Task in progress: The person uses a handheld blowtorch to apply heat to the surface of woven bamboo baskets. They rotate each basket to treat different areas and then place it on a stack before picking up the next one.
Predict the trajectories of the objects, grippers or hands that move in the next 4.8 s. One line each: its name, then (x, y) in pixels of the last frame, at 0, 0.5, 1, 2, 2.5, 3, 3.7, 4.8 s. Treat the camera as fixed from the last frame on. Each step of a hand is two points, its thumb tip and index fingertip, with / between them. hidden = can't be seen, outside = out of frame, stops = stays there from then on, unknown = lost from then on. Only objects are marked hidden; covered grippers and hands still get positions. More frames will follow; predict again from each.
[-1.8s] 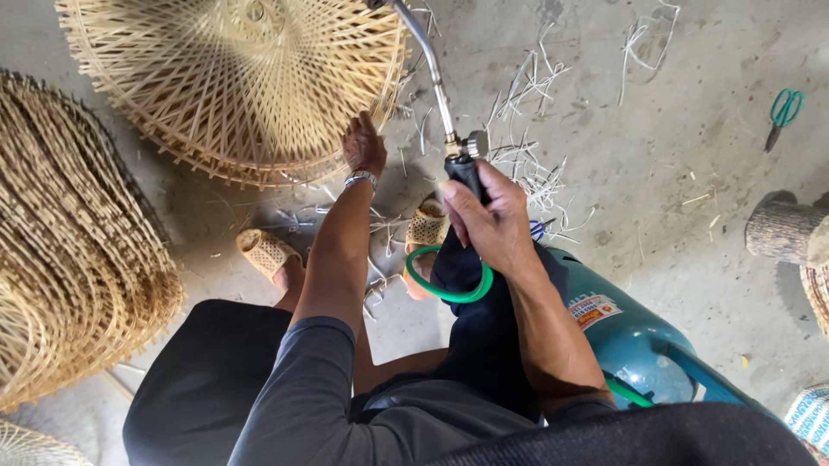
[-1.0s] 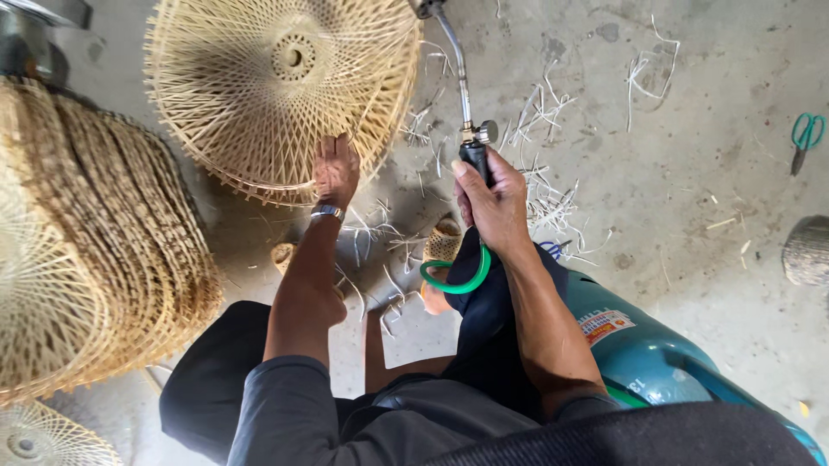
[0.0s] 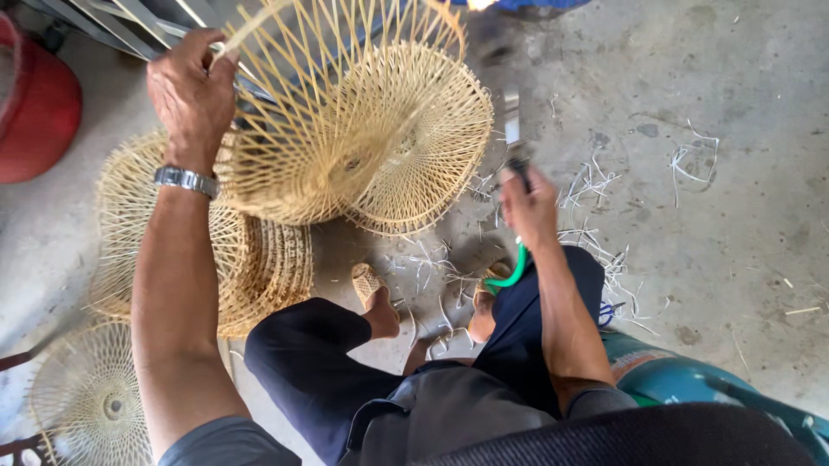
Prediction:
gas blowtorch with green hose: (513, 136) (397, 174) (387, 186) (421, 177) (396, 196) (441, 218) (403, 171) (436, 115)
woven bamboo basket: (334, 116) (288, 168) (244, 216) (229, 216) (220, 188) (205, 223) (169, 177) (123, 148)
left hand: (228, 55)/(219, 36) (164, 107)/(148, 94) (83, 175)/(64, 168) (28, 220)/(26, 218) outside (76, 129)/(27, 129) outside outside
right hand: (501, 176)/(502, 185) (424, 234)/(431, 224) (429, 241)/(439, 231) (449, 229)/(463, 225) (444, 256)/(454, 249) (456, 270)/(465, 273) (423, 218)/(432, 223) (452, 163)/(459, 181)

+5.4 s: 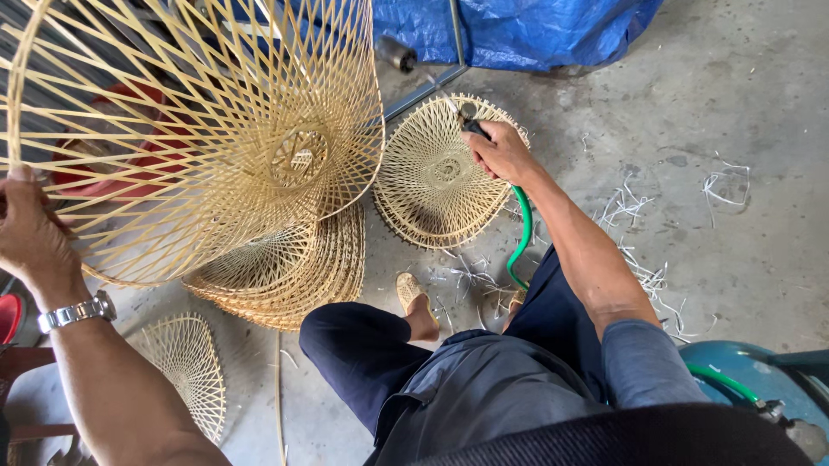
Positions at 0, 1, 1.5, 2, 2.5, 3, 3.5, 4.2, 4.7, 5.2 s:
gas blowtorch with green hose: (447, 97) (454, 74) (435, 90) (442, 90) (433, 71) (402, 125) (357, 123) (354, 91) (347, 180) (343, 193)
woven bamboo basket: (227, 129) (222, 126) (211, 137) (208, 133) (204, 137) (192, 132) (216, 113) (254, 110) (241, 99) (224, 91)
left hand: (25, 187)/(46, 198) (3, 214)/(30, 216) outside/(22, 248) outside/(29, 260) outside/(27, 269) outside/(8, 222) (38, 148)/(53, 161) (139, 132)/(150, 147) (99, 122)/(115, 137) (9, 85)/(40, 116)
right hand: (464, 138)/(472, 152) (476, 126)/(482, 137) (464, 127)/(472, 138) (464, 128)/(470, 141) (452, 112)/(460, 126) (441, 175)/(434, 169) (396, 176)/(397, 172) (381, 148)/(383, 144) (391, 219)/(389, 212) (387, 237)/(384, 231)

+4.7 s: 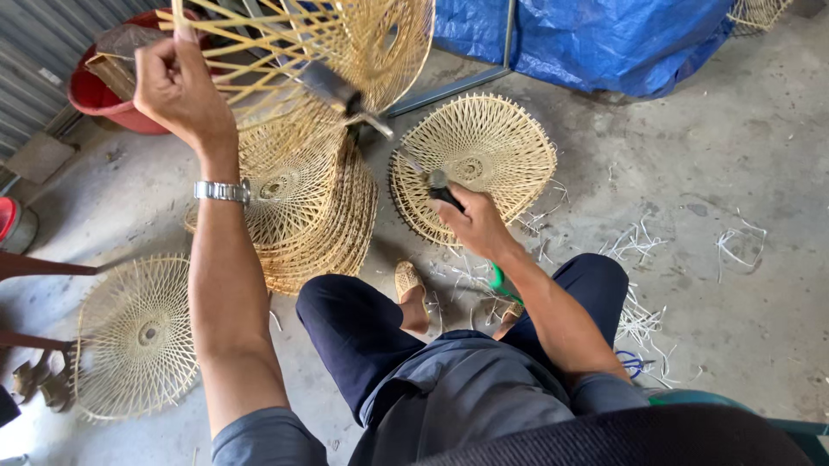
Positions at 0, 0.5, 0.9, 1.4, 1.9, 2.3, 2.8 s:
gas blowtorch with green hose: (402, 151) (394, 164) (401, 134) (397, 128) (386, 169) (429, 115) (413, 158)
woven bamboo basket: (317, 45) (304, 33) (278, 35) (265, 39) (254, 37) (247, 35) (213, 39)
left hand: (178, 34)/(190, 53) outside/(126, 14) outside/(127, 3) outside outside/(100, 6) outside/(104, 10) (20, 12)/(56, 29)
right hand: (436, 200)/(434, 193) (427, 217)/(424, 211) (431, 194)/(429, 186) (434, 185)/(433, 172) (425, 212)/(427, 207) (446, 187)/(444, 188) (444, 203)/(444, 199)

